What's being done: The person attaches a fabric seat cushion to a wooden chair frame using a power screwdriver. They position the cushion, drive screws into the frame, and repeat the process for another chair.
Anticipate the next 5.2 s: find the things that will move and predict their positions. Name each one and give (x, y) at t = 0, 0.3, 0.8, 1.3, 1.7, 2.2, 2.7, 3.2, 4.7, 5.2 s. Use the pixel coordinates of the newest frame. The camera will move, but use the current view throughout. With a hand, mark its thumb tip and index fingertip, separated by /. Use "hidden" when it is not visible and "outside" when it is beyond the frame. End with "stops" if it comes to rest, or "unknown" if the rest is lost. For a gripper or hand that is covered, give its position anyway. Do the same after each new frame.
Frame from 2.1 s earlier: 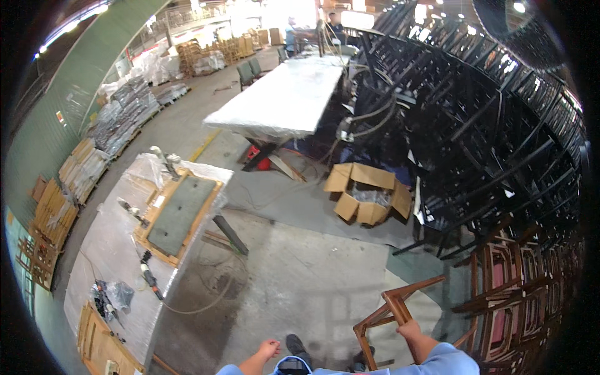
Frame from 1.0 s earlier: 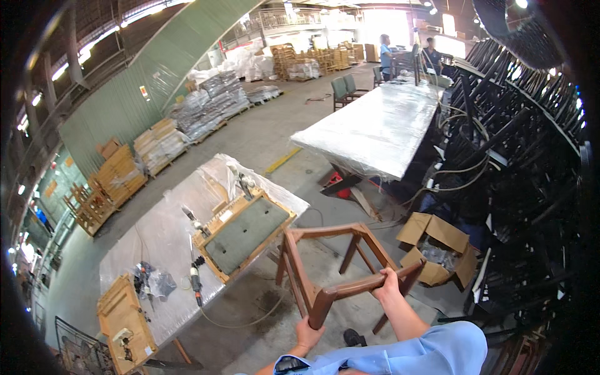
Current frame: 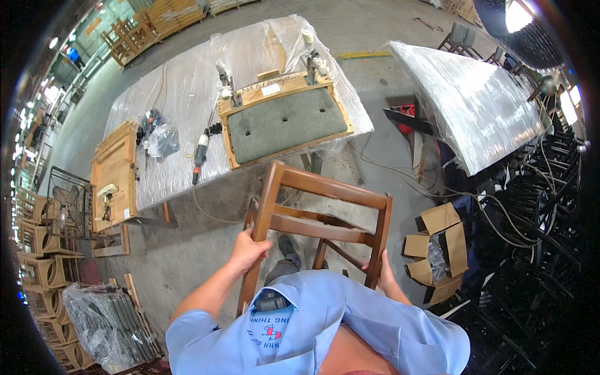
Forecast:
brown wooden chair frame: (319, 230) (288, 189) (295, 151) (300, 144) (296, 148) (295, 150) (286, 157) (292, 158) (290, 154) (293, 147)
metal toggle clamp with wrapped handle: (227, 86) (227, 86) (227, 86) (227, 86) (227, 86) (227, 86) (227, 86) (227, 86) (245, 105) (230, 100)
left hand: (269, 244)/(264, 239) (228, 206)/(227, 211) (225, 158)/(233, 178) (231, 156)/(238, 177) (233, 157)/(240, 178) (236, 157)/(243, 177) (242, 144)/(245, 164) (244, 145)/(254, 160) (243, 144)/(250, 155) (238, 142)/(246, 155)
right hand: (386, 252)/(367, 259) (372, 202)/(363, 216) (360, 139)/(358, 148) (357, 126)/(356, 137) (358, 128)/(357, 140) (358, 125)/(359, 138) (291, 109)/(292, 99) (255, 123)/(258, 104) (228, 81)/(237, 87) (314, 98)/(323, 99)

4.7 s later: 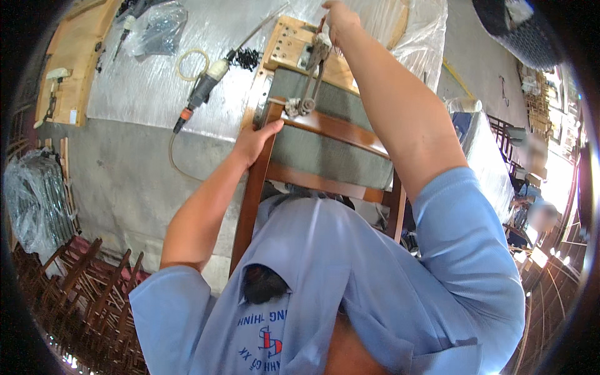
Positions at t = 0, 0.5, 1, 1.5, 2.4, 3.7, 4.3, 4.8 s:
brown wooden chair frame: (323, 186) (326, 182) (313, 180) (318, 177) (315, 181) (322, 180) (319, 183) (316, 169)
metal toggle clamp with wrapped handle: (438, 122) (438, 122) (438, 122) (438, 122) (438, 122) (422, 113) (420, 114) (420, 101)
left hand: (279, 125)/(274, 127) (274, 118)/(269, 124) (273, 108)/(249, 106) (280, 103)/(259, 96) (273, 106)/(250, 113) (278, 107)/(258, 120) (274, 110)/(259, 120) (226, 92)/(210, 93)
right hand: (324, 6)/(326, 17) (400, 157)/(403, 160) (383, 167)/(378, 169) (387, 168)/(381, 168) (383, 170)/(382, 176) (439, 61)/(432, 71) (427, 60)/(422, 68) (420, 122)/(423, 117)

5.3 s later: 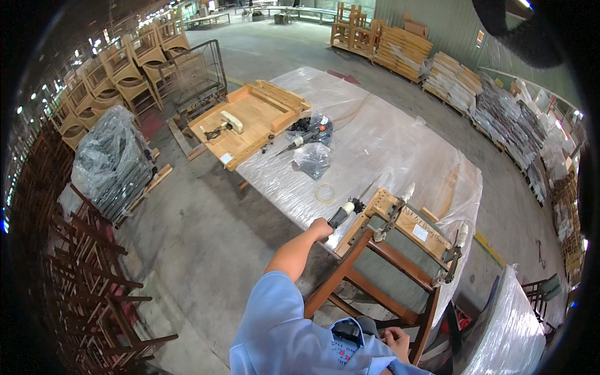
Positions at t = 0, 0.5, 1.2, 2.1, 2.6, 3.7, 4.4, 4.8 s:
power screwdriver with long bit: (340, 216) (269, 253) (213, 351) outside outside outside outside outside
left hand: (331, 232)/(327, 231) (269, 273)/(265, 270) (226, 356)/(220, 348) (257, 309)/(256, 311) (306, 251)/(305, 254) (344, 208)/(339, 204) (340, 199)/(335, 201) (337, 192)/(336, 193)
right hand: (387, 333)/(385, 334) (354, 342)/(354, 339) (209, 354)/(210, 336) outside outside outside outside outside

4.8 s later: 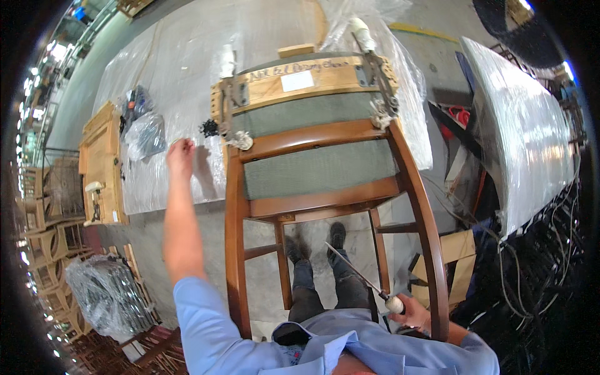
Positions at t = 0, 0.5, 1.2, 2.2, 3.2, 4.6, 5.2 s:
power screwdriver with long bit: (395, 305) (372, 281) (365, 284) (369, 280) (357, 153) (364, 145) (365, 158)
handful of small black screws: (190, 143) (297, 189) (293, 191) (292, 196) hidden hidden hidden
left hand: (184, 140)/(185, 141) (295, 184)/(296, 182) (292, 177)/(294, 182) (292, 183)/(291, 194) (306, 193)/(305, 200) (310, 196)/(309, 203) (318, 197)/(318, 203)
right hand: (389, 317)/(392, 304) (374, 288)/(366, 278) (366, 294)/(357, 277) (371, 291)/(362, 275) (394, 267)/(387, 259) (402, 261)/(392, 253) (396, 272)/(393, 253)

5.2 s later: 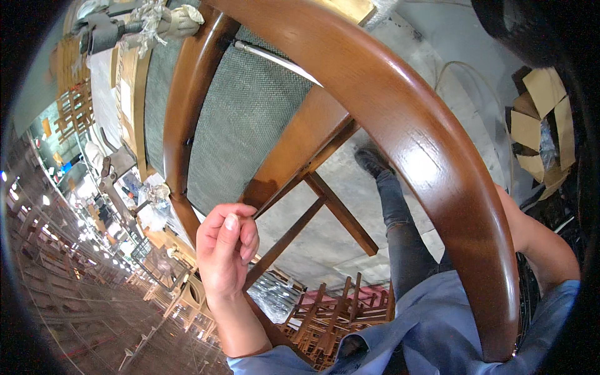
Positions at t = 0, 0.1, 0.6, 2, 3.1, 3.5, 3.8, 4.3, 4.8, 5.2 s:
power screwdriver with long bit: (279, 62) (278, 58) (266, 59) (392, 281) (368, 250) (369, 243) (367, 244) (366, 246) (360, 243) (357, 242)
left hand: (229, 215)/(249, 208) (230, 215)/(248, 207) (229, 213)/(237, 199) (198, 202)/(215, 197) (259, 198)/(269, 194) (270, 197)/(278, 200) (290, 202)/(294, 209) (316, 208)/(318, 219) (320, 212)/(322, 222) (258, 206)/(268, 200)
right hand: (456, 254)/(450, 201) (454, 251)/(448, 199) (446, 247)/(440, 195) (392, 306)/(383, 282) (365, 275)/(363, 252) (365, 267)/(364, 244) (362, 266)/(364, 245) (361, 269)/(365, 248) (355, 266)/(358, 244) (350, 267)/(353, 243)

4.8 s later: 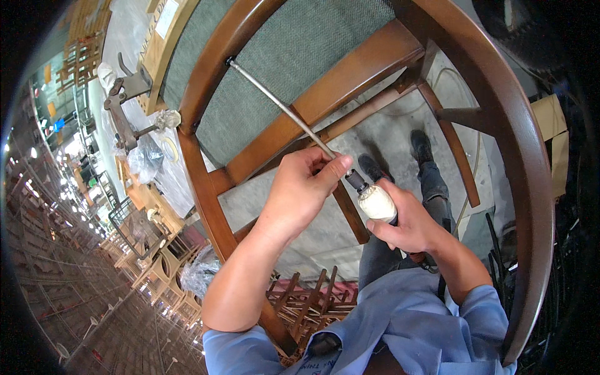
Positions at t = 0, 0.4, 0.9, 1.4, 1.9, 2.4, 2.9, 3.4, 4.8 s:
power screwdriver with long bit: (377, 203) (373, 203) (375, 198) (388, 222) (402, 237) (364, 253) (335, 218) (330, 223) (314, 231)
left hand: (349, 158)/(345, 173) (289, 139)/(298, 137) (242, 120)/(245, 118) (218, 100)/(234, 107) (227, 99)/(245, 110) (331, 140)/(325, 131) (382, 199)/(384, 186) (379, 204)/(380, 193) (382, 223)/(381, 208)
right hand: (370, 227)/(373, 206) (364, 227)/(368, 205) (366, 223)/(368, 203) (385, 241)/(384, 222) (412, 249)/(390, 243) (356, 253)/(350, 242) (328, 250)/(323, 237) (321, 250)/(317, 234) (305, 246)/(305, 229)

